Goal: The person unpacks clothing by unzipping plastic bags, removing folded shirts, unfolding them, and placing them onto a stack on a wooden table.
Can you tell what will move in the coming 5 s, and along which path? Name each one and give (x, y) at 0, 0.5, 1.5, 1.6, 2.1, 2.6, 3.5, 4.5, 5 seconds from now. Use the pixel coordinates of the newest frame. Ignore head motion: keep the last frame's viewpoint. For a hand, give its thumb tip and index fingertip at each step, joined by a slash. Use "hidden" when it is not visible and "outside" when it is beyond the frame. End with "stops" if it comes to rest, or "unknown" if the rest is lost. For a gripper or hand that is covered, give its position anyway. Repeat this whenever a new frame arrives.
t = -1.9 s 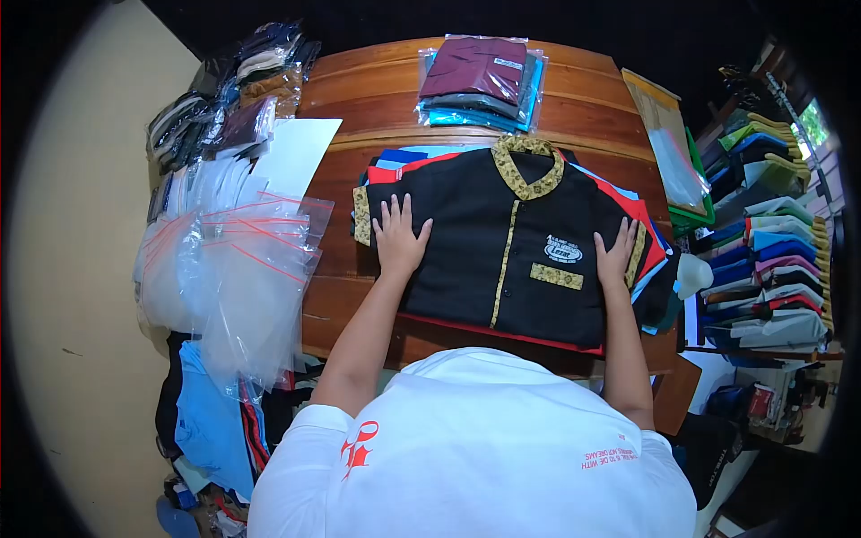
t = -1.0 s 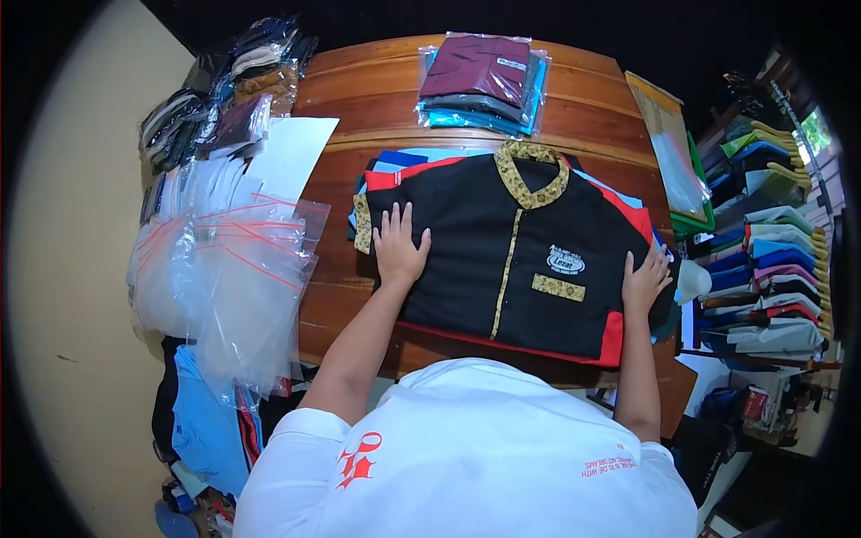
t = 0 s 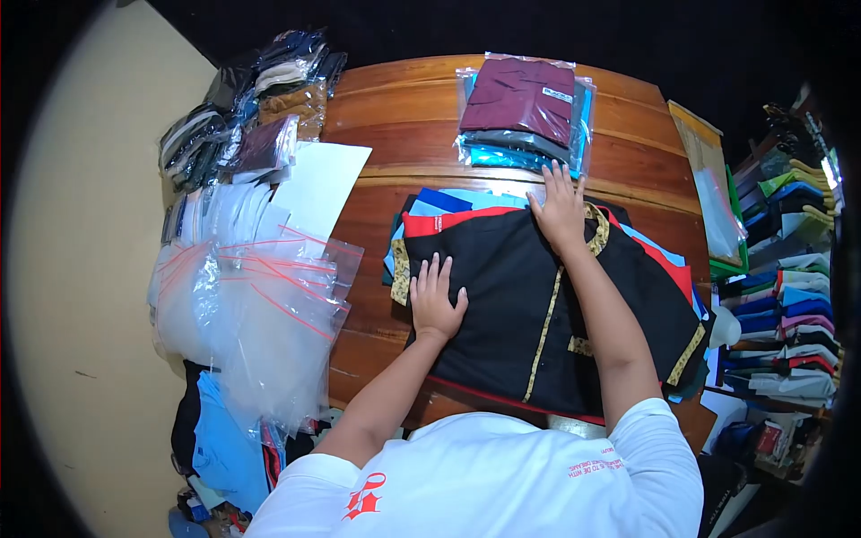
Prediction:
maroon folded shirt: (519, 100) (519, 100) (519, 100) (519, 100) (517, 95) (519, 105) (527, 189) (500, 282) (485, 298)
clear plastic zip bag: (519, 97) (519, 97) (519, 97) (519, 97) (517, 93) (519, 102) (527, 183) (502, 277) (488, 293)
right hand: (532, 194)/(549, 167) (533, 157)/(542, 131) (527, 136)/(536, 116) (528, 134)/(537, 111) (529, 127)/(525, 112) (538, 134)/(534, 133) (557, 240)/(548, 223) (504, 382)/(498, 363) (466, 400)/(458, 382)

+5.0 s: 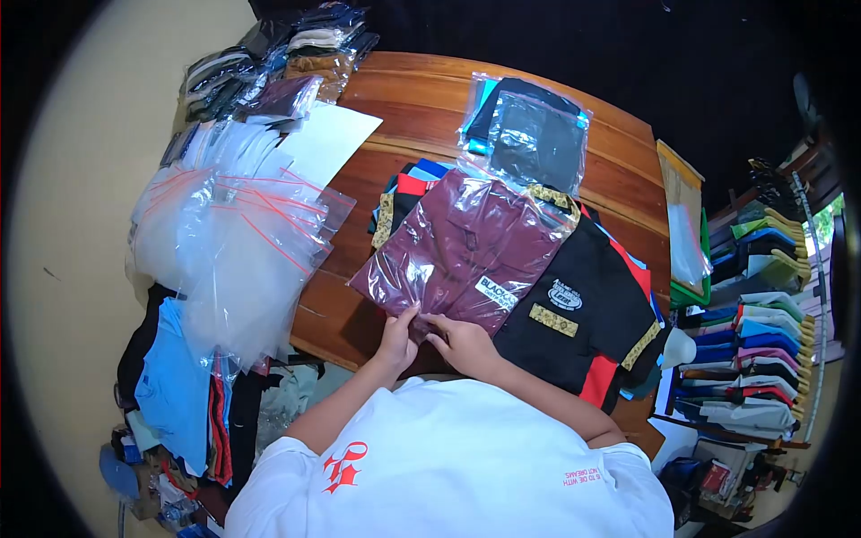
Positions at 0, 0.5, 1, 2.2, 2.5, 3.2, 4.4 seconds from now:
maroon folded shirt: (461, 256) (459, 265) (456, 263) (468, 269) (470, 269) (473, 272) (476, 275)
clear plastic zip bag: (465, 250) (461, 261) (459, 259) (475, 272) (477, 272) (479, 276) (481, 278)
left hand: (416, 306)/(421, 301) (412, 309)/(412, 294) (405, 303)/(403, 283) (441, 244)/(439, 220) (518, 342)/(516, 339) (526, 350)/(513, 346) (508, 379)/(511, 364)
right hand: (433, 336)/(427, 319) (560, 223)/(573, 207) (555, 236)/(558, 238) (534, 347)/(529, 345) (528, 348)/(524, 352) (517, 353)/(517, 357) (508, 365)/(508, 358)

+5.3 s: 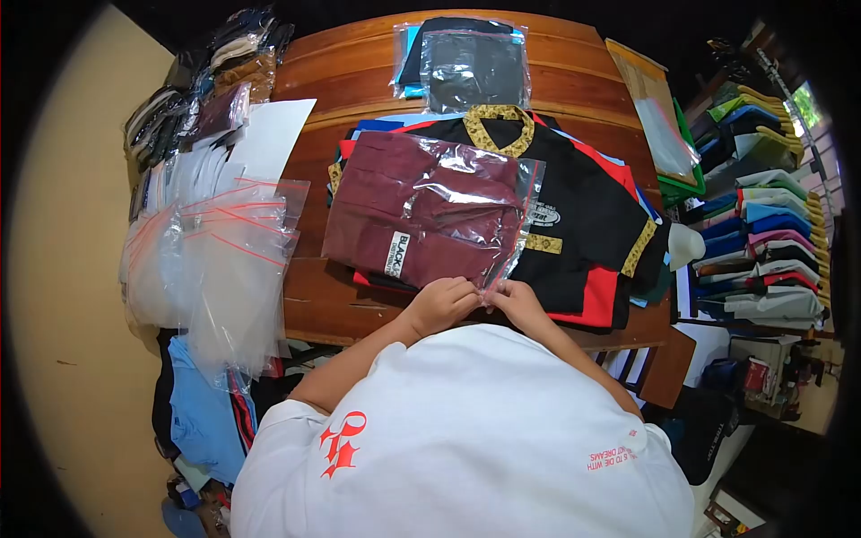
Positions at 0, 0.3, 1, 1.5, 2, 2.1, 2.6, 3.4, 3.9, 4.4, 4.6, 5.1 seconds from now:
maroon folded shirt: (425, 210) (426, 211) (423, 211) (422, 212) (421, 213) (420, 214) (413, 219) (413, 221) (411, 219) stops
clear plastic zip bag: (433, 211) (434, 212) (431, 213) (430, 214) (429, 215) (428, 215) (421, 222) (422, 223) (420, 221) stops
left hand: (478, 308)/(475, 301) (478, 305)/(476, 299) (467, 313)/(466, 309) (468, 311)/(465, 308) (470, 313)/(465, 311) (469, 314)/(464, 312) (448, 327)/(447, 323) (447, 327)/(446, 324) (443, 326)/(440, 322) (433, 317)/(429, 316) (439, 323)/(431, 319) (441, 326)/(438, 320)
right hand: (484, 299)/(485, 302) (485, 289)/(483, 301) (490, 278)/(493, 292) (503, 266)/(502, 276) (505, 260)/(502, 272) (504, 260)/(502, 271) (493, 272)/(496, 275) (499, 265)/(502, 272) (500, 263)/(501, 271) (496, 267)/(497, 269) stops

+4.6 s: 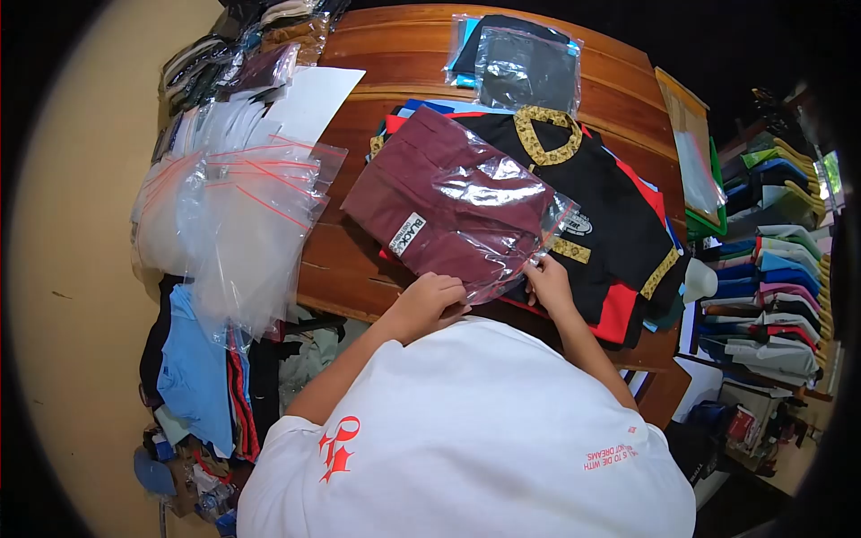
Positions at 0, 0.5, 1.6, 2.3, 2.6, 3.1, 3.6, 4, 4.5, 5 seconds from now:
maroon folded shirt: (448, 198) (448, 198) (446, 198) (447, 198) (448, 198) (449, 198) (450, 199) (451, 200) (454, 203) (466, 220)
clear plastic zip bag: (456, 202) (456, 202) (454, 203) (455, 202) (456, 202) (456, 203) (457, 203) (458, 204) (461, 206) (474, 224)
left hand: (464, 310)/(458, 305) (468, 313)/(466, 307) (466, 314)/(465, 307) (466, 315)/(465, 307) (466, 316)/(464, 308) (466, 315)/(464, 307) (464, 315)/(463, 308) (465, 315)/(463, 308) (485, 309)/(477, 301) (530, 304)/(527, 294)
right hand: (525, 265)/(524, 268) (524, 264)/(522, 267) (539, 243)/(536, 249) (546, 229)/(545, 237) (553, 226)/(550, 233) (555, 214)/(553, 226) (562, 207)/(556, 223) (567, 200)/(558, 221) (551, 220)/(564, 227) (550, 249)/(567, 237)

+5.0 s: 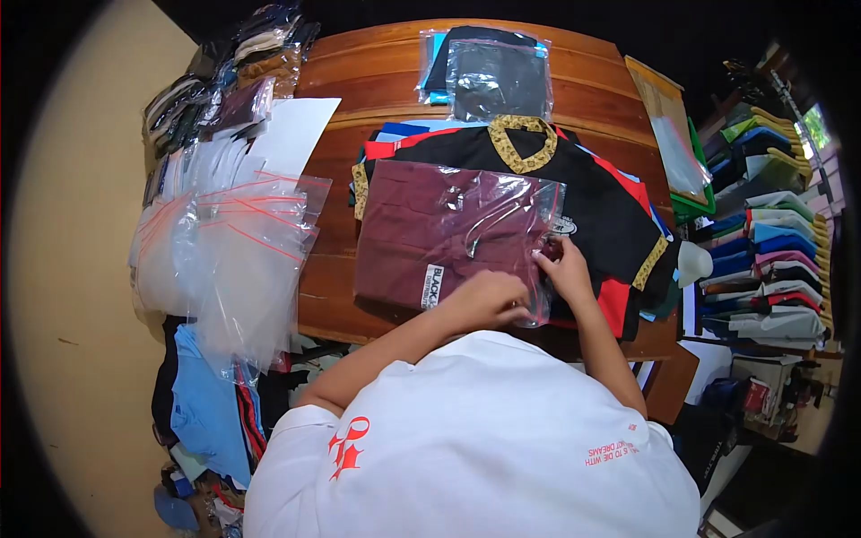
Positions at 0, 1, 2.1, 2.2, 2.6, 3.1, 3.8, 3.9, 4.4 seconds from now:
maroon folded shirt: (451, 238) (452, 241) (466, 242) (468, 242) (475, 243) (485, 243) (506, 244) stops
clear plastic zip bag: (459, 241) (456, 242) (459, 243) (459, 244) (460, 243) (458, 243) (438, 241) (435, 242) (419, 244)
left hand: (521, 312)/(517, 303) (351, 255)/(359, 261) (347, 255)/(355, 261) (347, 255)/(354, 262) (345, 254)/(352, 260) (341, 253)/(349, 258) (322, 250)/(330, 254) (318, 250)/(326, 254) (302, 251)/(312, 253)
right hand: (537, 255)/(553, 241) (526, 254)/(525, 243) (556, 249)/(553, 241) (558, 249)/(555, 240) (565, 248)/(562, 239) (577, 247)/(575, 236) (596, 244)/(593, 232) stops

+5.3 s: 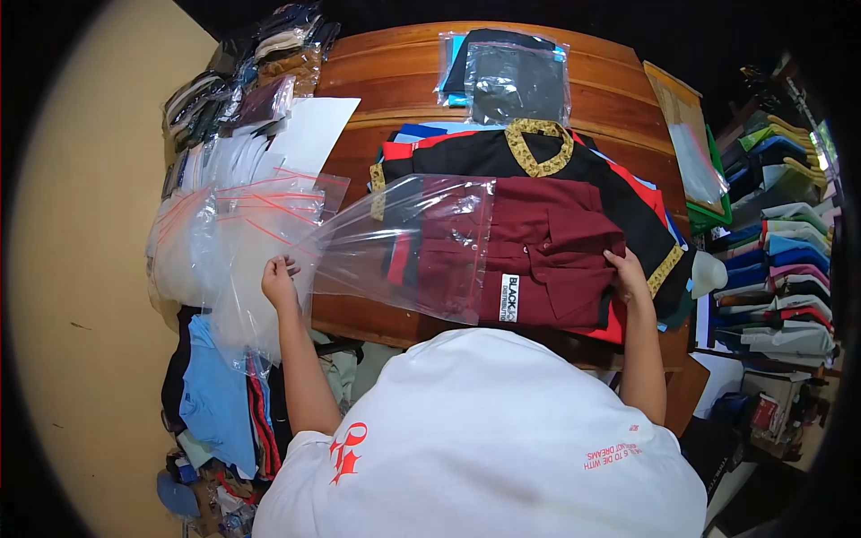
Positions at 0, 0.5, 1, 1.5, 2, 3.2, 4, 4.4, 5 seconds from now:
clear plastic zip bag: (397, 247) (365, 248) (343, 248) (313, 253) (212, 189) (281, 271) (273, 251) (255, 245) (255, 245)
left hand: (279, 256)/(287, 257) (250, 266)/(256, 263) (229, 268)/(236, 264) (200, 257)/(207, 252) (117, 182)/(122, 177) (271, 298)/(253, 287) (251, 251)/(237, 247) (365, 213)/(362, 194) (438, 212)/(437, 195)
right hand: (606, 251)/(603, 239) (606, 251)/(603, 239) (606, 250)/(603, 238) (605, 250)/(602, 238) (605, 250)/(603, 235) (605, 248)/(602, 234) (606, 248)/(608, 236) (593, 268)/(611, 266) (574, 297)/(588, 282)

